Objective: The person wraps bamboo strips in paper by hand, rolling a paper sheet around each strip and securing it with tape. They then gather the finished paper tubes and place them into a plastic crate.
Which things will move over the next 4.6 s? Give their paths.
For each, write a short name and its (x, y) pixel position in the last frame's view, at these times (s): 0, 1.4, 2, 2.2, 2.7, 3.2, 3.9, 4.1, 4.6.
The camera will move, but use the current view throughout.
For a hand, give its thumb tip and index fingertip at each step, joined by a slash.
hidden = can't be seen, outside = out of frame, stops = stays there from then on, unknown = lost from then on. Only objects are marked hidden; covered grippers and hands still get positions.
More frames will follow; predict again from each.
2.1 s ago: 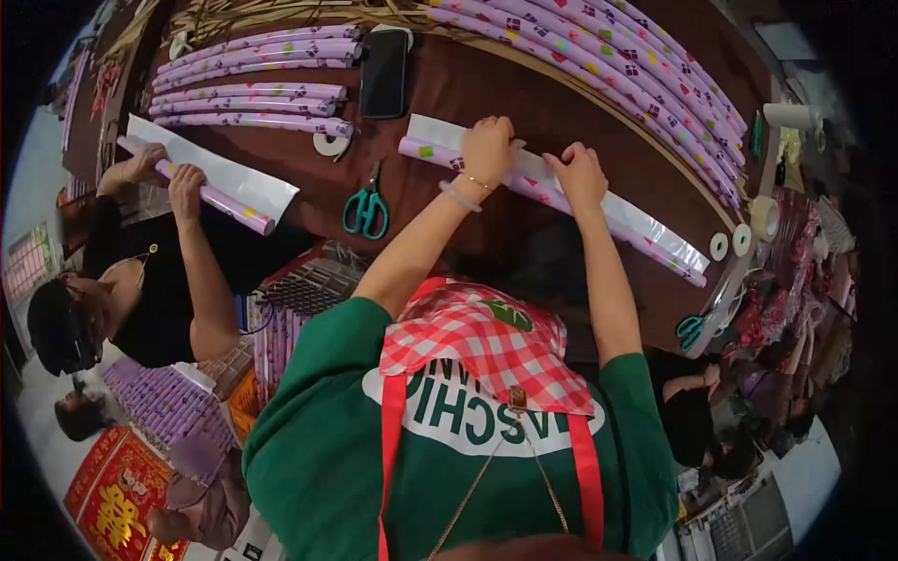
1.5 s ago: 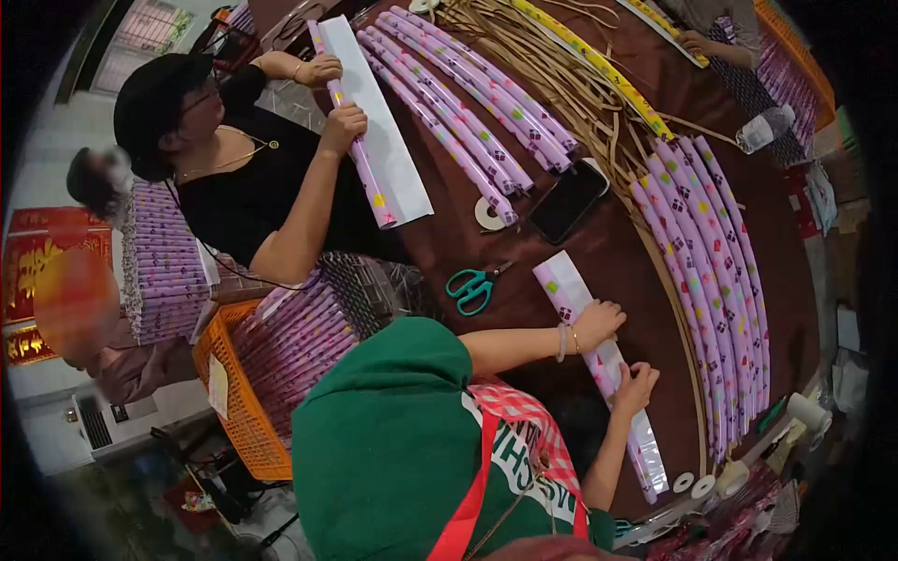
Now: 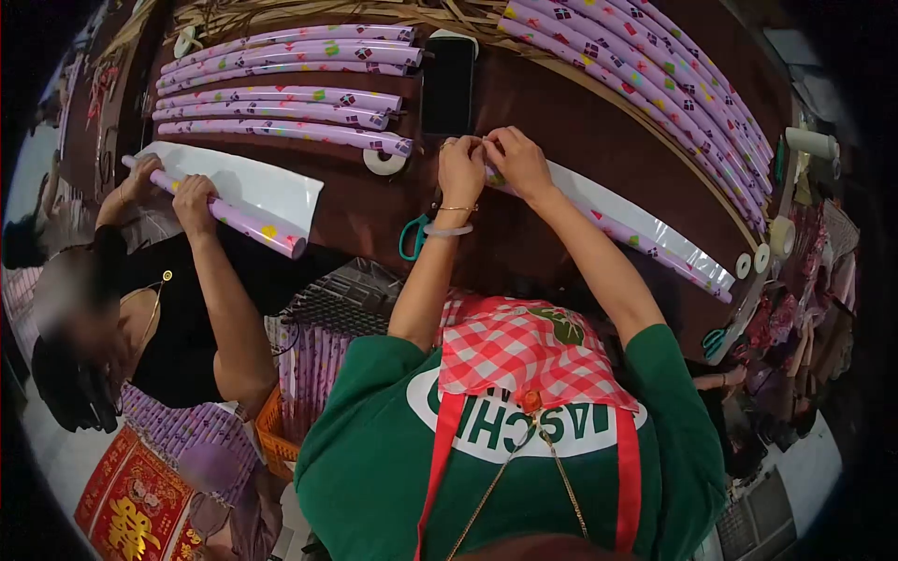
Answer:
partly rolled purple wrapping paper sheet: (596, 213) (633, 234) (628, 234) (625, 232) (621, 230) (624, 232) (648, 240) stops
white tape backing strip: hidden (749, 385) (654, 270) (654, 268) (658, 266) (664, 270) (692, 185) stops
bunch of three purple paper tubes: (659, 95) (659, 95) (659, 95) (659, 95) (659, 95) (659, 95) (659, 95) (659, 95) (719, 173)
left hand: (479, 148)/(477, 143) (486, 146)/(484, 134) (590, 212)/(590, 197) (591, 213)/(590, 197) (590, 216)/(587, 199) (588, 216)/(587, 197) (661, 135)/(646, 128) (667, 123)/(655, 123) (683, 140)/(687, 145)
right hand: (489, 143)/(494, 140) (783, 387)/(777, 379) (616, 200)/(620, 200) (616, 200)/(620, 199) (615, 198)/(619, 197) (616, 201)/(621, 198) (740, 202)/(741, 197) (727, 186)/(740, 171) (739, 147)/(748, 130)

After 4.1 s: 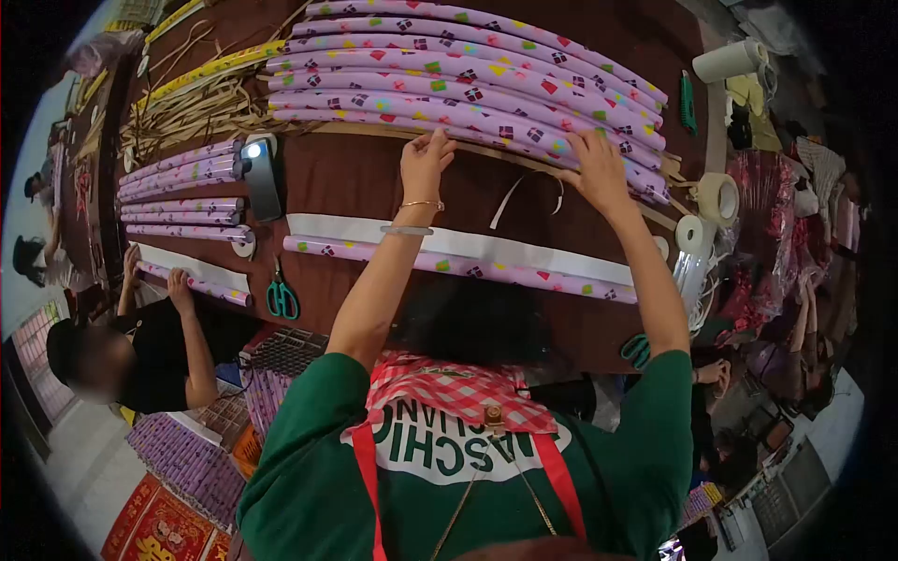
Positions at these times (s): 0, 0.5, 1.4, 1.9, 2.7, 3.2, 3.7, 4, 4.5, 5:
bunch of three purple paper tubes: (477, 118) (462, 169) (320, 318) (315, 372) (257, 426) (270, 472) (271, 484) (265, 503) hidden hidden
left hand: (438, 130)/(438, 134) (439, 144)/(449, 147) (252, 310)/(260, 272) (233, 379)/(232, 349) (225, 458)/(222, 437) (249, 490)/(250, 485) (264, 509)/(254, 510) (258, 482)/(251, 472) (254, 434)/(253, 421) (386, 172)/(388, 161)
right hand: (568, 163)/(575, 137) (566, 109)/(574, 80) (457, 376)/(464, 343) (537, 166)/(537, 142) (258, 437)/(234, 426) (259, 478)/(250, 468) (255, 484)/(272, 484) (231, 476)/(252, 488) (341, 327)/(346, 314) (665, 180)/(671, 176)

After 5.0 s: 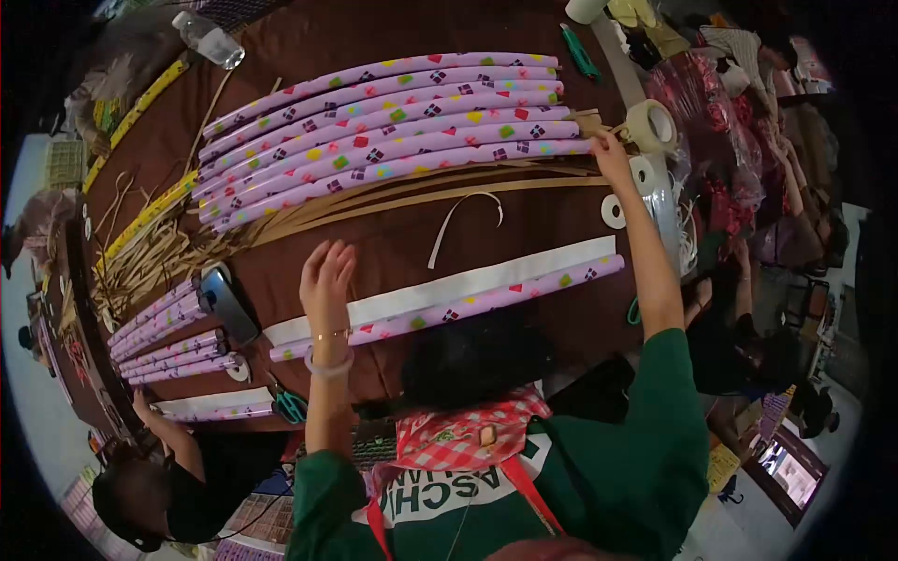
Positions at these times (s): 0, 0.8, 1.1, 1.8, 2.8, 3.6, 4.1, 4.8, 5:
bunch of four purple paper tubes: (386, 147) (415, 186) (400, 203) (403, 189) (399, 215) (396, 198) (357, 192) (239, 525) outside
left hand: (322, 263)/(322, 250) (345, 187)/(363, 183) (361, 188)/(376, 186) (355, 195)/(369, 183) (358, 190)/(362, 184) (349, 193)/(354, 179) (347, 197)/(348, 183) outside/(242, 555) outside
right hand: (591, 138)/(596, 131) (596, 168)/(593, 149) (556, 143)/(551, 117) (565, 170)/(550, 145) (539, 164)/(528, 150) (515, 137)/(506, 107) (524, 225)/(507, 161) (354, 535)/(271, 529) outside/(266, 546)

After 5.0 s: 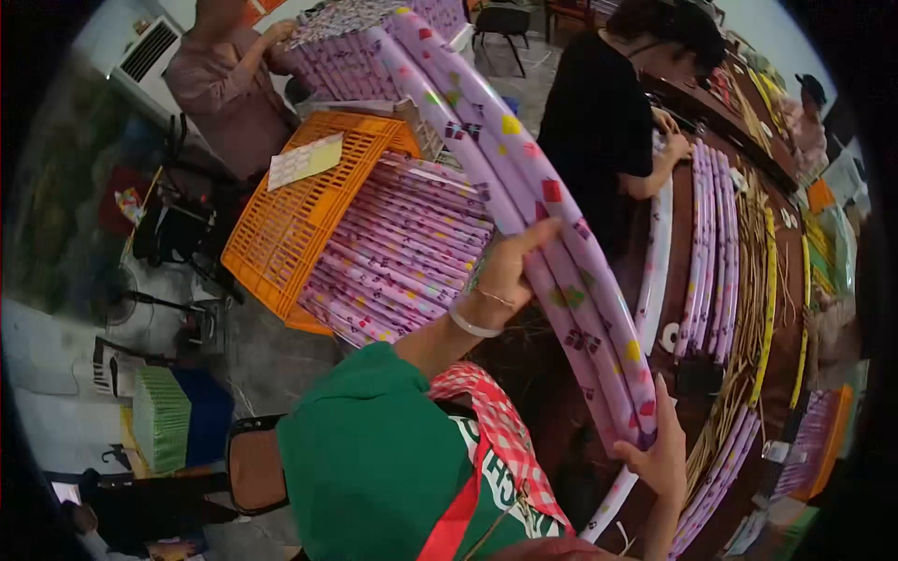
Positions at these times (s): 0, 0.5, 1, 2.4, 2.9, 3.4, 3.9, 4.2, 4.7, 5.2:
bunch of four purple paper tubes: (540, 231) (380, 228) (368, 237) hidden hidden hidden hidden hidden hidden hidden
bunch of four purple paper tubes: (724, 484) (724, 484) (724, 484) (724, 484) (724, 484) (670, 537) (680, 539) (666, 518) (681, 533) (660, 513)
left hand: (549, 225)/(558, 216) (347, 193)/(348, 193) (333, 199)/(335, 199) (641, 371)/(655, 366) (671, 531)/(667, 528) (665, 541)/(665, 536) (669, 541)/(672, 536) (668, 538)/(671, 532) (686, 535)/(682, 534) (676, 533)/(676, 524)
right hand: (610, 448)/(665, 379) (582, 383)/(598, 347) (632, 430)/(643, 416) outside outside outside outside outside outside outside

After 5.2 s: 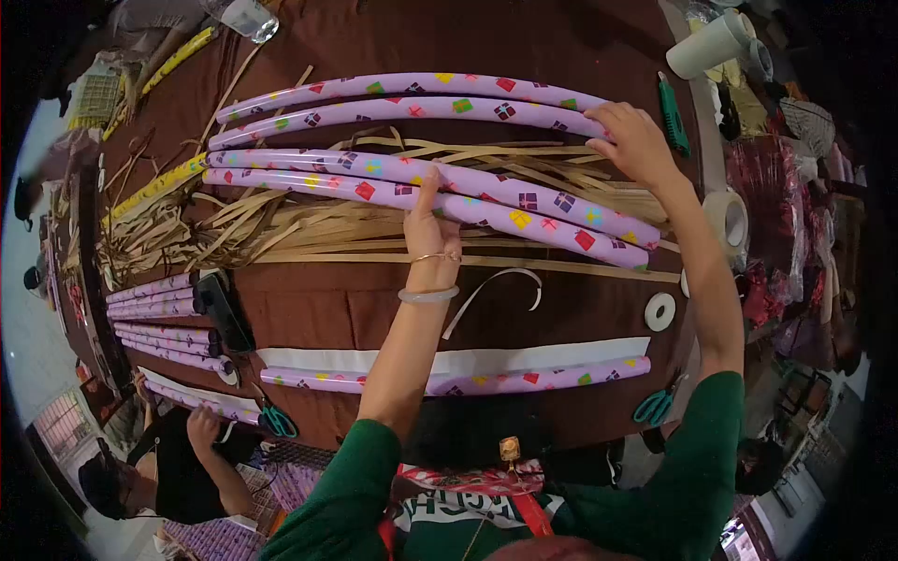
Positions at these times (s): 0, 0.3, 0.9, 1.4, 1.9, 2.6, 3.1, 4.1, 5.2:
bunch of four purple paper tubes: (435, 189) (433, 190) (431, 184) (429, 191) (408, 189) (242, 266) outside outside (384, 551)
left hand: (435, 171)/(426, 166) (430, 171)/(432, 163) (411, 177)/(416, 163) (411, 180)/(414, 170) (408, 190)/(410, 177) (288, 276)/(311, 240) outside outside outside
right hand: (594, 143)/(595, 115) (591, 138)/(584, 112) (600, 218)/(586, 199) (585, 182)/(579, 162) (586, 186)/(581, 152) (520, 384)/(486, 262) outside outside (240, 508)/(234, 493)

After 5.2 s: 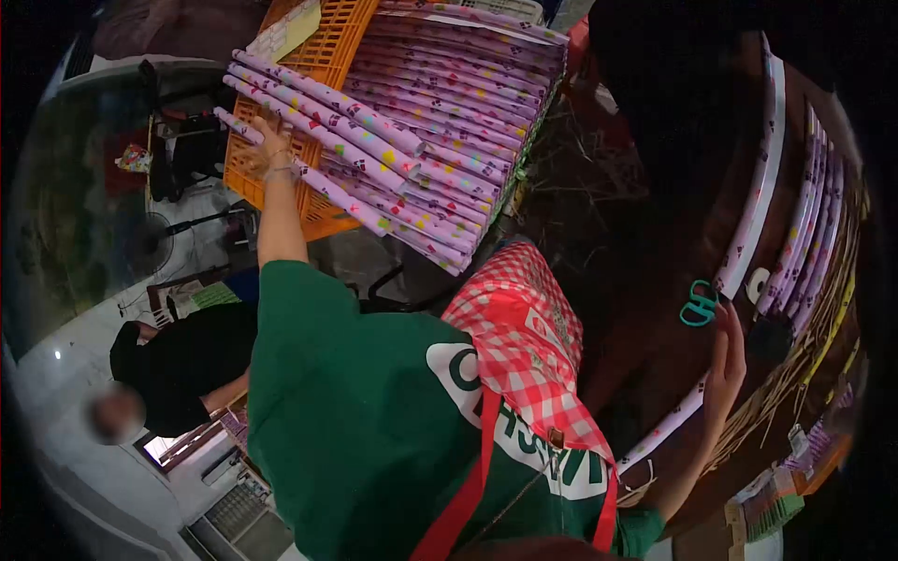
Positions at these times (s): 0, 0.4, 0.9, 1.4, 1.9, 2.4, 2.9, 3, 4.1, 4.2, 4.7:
bunch of four purple paper tubes: (330, 140) (340, 146) (319, 116) (298, 85) stops
bunch of three purple paper tubes: (805, 217) (805, 217) (805, 217) (805, 217) (805, 217) (806, 179) (799, 162) (798, 162) (802, 163) stops
left hand: (264, 113)/(264, 120) (416, 42)/(416, 53) (588, 42)/(576, 17) (606, 119)/(610, 85) (770, 214)/(766, 197) (782, 189)/(772, 186) (780, 181)/(772, 181) (780, 181)/(772, 181) (791, 192)/(784, 184) (792, 191)/(785, 185) (785, 186)/(779, 187)
right hand: (715, 334)/(723, 306) (664, 449)/(677, 448) (596, 491)/(601, 493) (694, 376)/(702, 375) (748, 282)/(755, 292) (751, 263)/(761, 271) (768, 242)/(779, 245) (768, 242)/(779, 245) (781, 252)/(794, 252) (776, 249)/(791, 246) (776, 256)/(784, 248)

